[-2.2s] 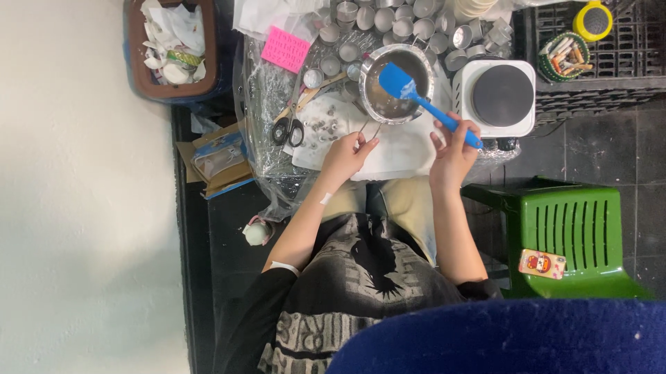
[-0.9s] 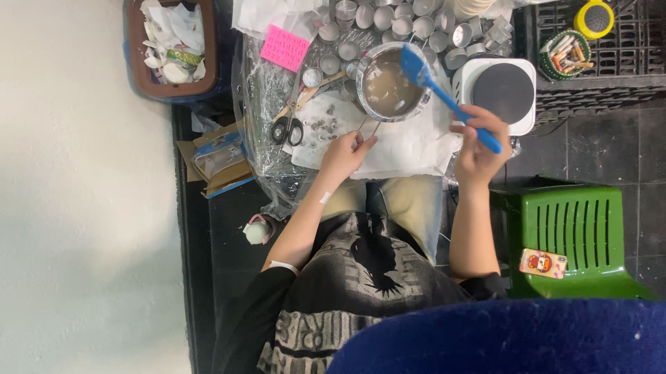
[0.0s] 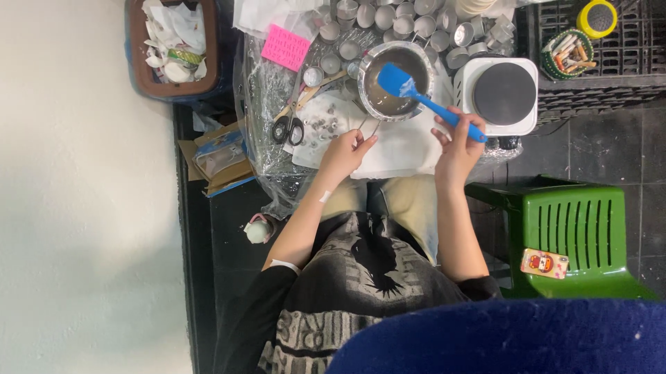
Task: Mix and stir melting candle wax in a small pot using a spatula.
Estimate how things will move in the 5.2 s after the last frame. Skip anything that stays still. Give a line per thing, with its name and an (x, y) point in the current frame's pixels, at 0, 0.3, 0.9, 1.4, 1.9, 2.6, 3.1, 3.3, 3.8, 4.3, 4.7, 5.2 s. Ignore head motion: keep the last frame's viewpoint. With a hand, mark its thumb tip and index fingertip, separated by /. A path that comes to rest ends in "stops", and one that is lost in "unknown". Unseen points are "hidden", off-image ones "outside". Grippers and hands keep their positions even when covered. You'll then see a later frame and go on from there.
blue silicone spatula: (431, 105) (454, 97) (488, 75) (445, 98) (421, 119) (455, 97) (480, 86) (468, 92) (441, 115) (430, 99) (453, 92) (478, 73)
right hand: (465, 119)/(462, 117) (482, 119)/(486, 115) (516, 112)/(525, 104) (463, 109)/(469, 107) (452, 126)/(448, 128) (483, 123)/(489, 118) (503, 125)/(512, 117) (495, 122)/(503, 116) (455, 117)/(457, 116) (465, 117)/(464, 114) (480, 111)/(486, 107) (503, 106)/(512, 98)

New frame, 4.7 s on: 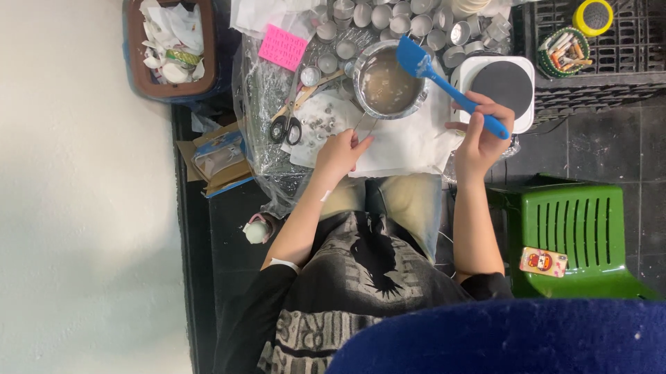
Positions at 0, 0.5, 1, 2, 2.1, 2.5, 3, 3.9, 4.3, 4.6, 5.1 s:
blue silicone spatula: (451, 90) (475, 71) (483, 65) (434, 99) (447, 92) (484, 72) (491, 70) (425, 116) (453, 98) (466, 95) (496, 78)
right hand: (478, 109)/(484, 105) (501, 103)/(509, 96) (510, 99)/(521, 89) (471, 114)/(469, 114) (485, 110)/(484, 109) (523, 101)/(528, 96) (522, 111)/(536, 102) (458, 123)/(456, 121) (490, 114)/(492, 111) (494, 115)/(503, 111) (526, 107)/(540, 101)

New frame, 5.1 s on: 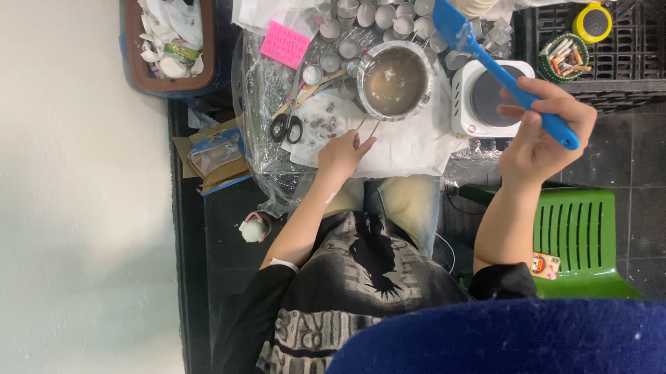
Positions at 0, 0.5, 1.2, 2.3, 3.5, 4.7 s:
blue silicone spatula: (503, 76) (437, 108) (438, 104) (470, 89) (465, 94) (453, 94)
right hand: (532, 105)/(545, 100) (451, 118)/(455, 116) (471, 123)/(471, 122) (494, 118)/(505, 112) (495, 114)/(500, 111) (475, 108)/(483, 104)

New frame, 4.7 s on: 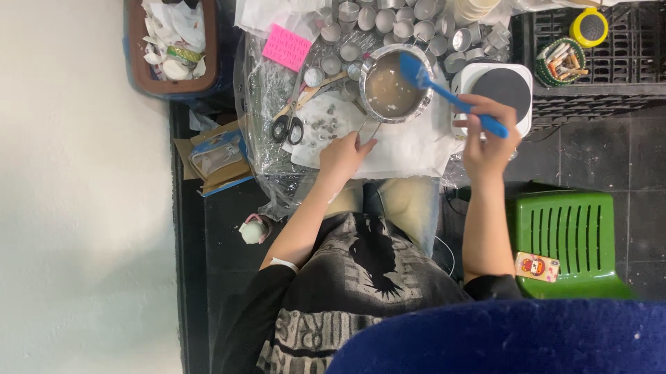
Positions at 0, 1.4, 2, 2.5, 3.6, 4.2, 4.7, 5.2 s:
blue silicone spatula: (451, 97) (484, 79) (436, 113) (424, 107) (513, 63) (438, 99) (421, 112) (467, 88)
right hand: (473, 110)/(481, 107) (508, 111)/(520, 107) (451, 117)/(454, 115) (457, 120)/(456, 119) (548, 103)/(562, 92) (457, 110)/(462, 107) (454, 123)/(454, 122) (498, 111)/(507, 109)

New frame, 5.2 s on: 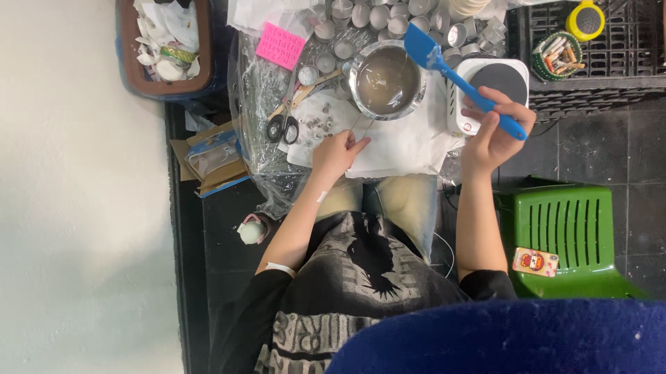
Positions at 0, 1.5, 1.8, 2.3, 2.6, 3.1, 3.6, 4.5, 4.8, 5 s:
blue silicone spatula: (463, 85) (416, 109) (444, 88) (462, 85) (474, 79) (443, 90) (414, 114) (467, 82) (481, 81) (461, 91)
right hand: (494, 108)/(504, 105) (448, 120)/(446, 118) (481, 106)/(482, 104) (488, 117)/(500, 112) (496, 122)/(512, 112) (465, 117)/(473, 110) (443, 122)/(444, 121) (493, 115)/(506, 109) (508, 121)/(523, 111) (482, 119)/(494, 112)

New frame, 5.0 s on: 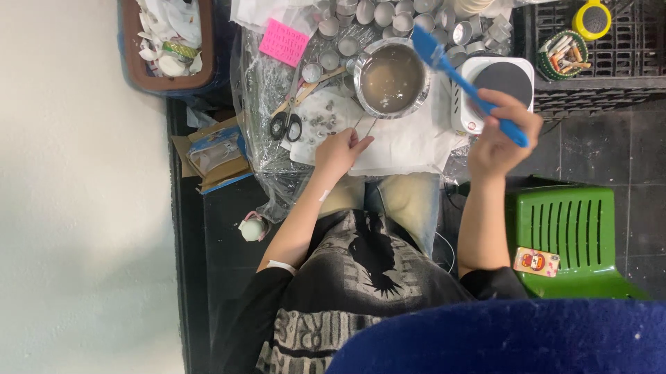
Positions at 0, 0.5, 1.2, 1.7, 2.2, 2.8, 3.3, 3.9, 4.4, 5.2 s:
blue silicone spatula: (467, 88) (428, 111) (449, 86) (453, 86) (416, 113) (424, 108) (425, 100) (425, 108) (426, 107) (422, 101)
left hand: (372, 139)/(354, 149) (373, 139)/(355, 149) (373, 137)/(355, 147) (372, 137)/(356, 146) (366, 138)/(352, 134) (377, 140)/(362, 146) stops
right hand: (488, 117)/(501, 111) (454, 114)/(455, 113) (472, 101)/(481, 97) (468, 96)/(476, 95) (425, 102)/(431, 106) (435, 103)/(433, 108) (437, 99)/(438, 103) (436, 96)/(437, 102) (445, 93)/(441, 101) (446, 91)/(440, 101)

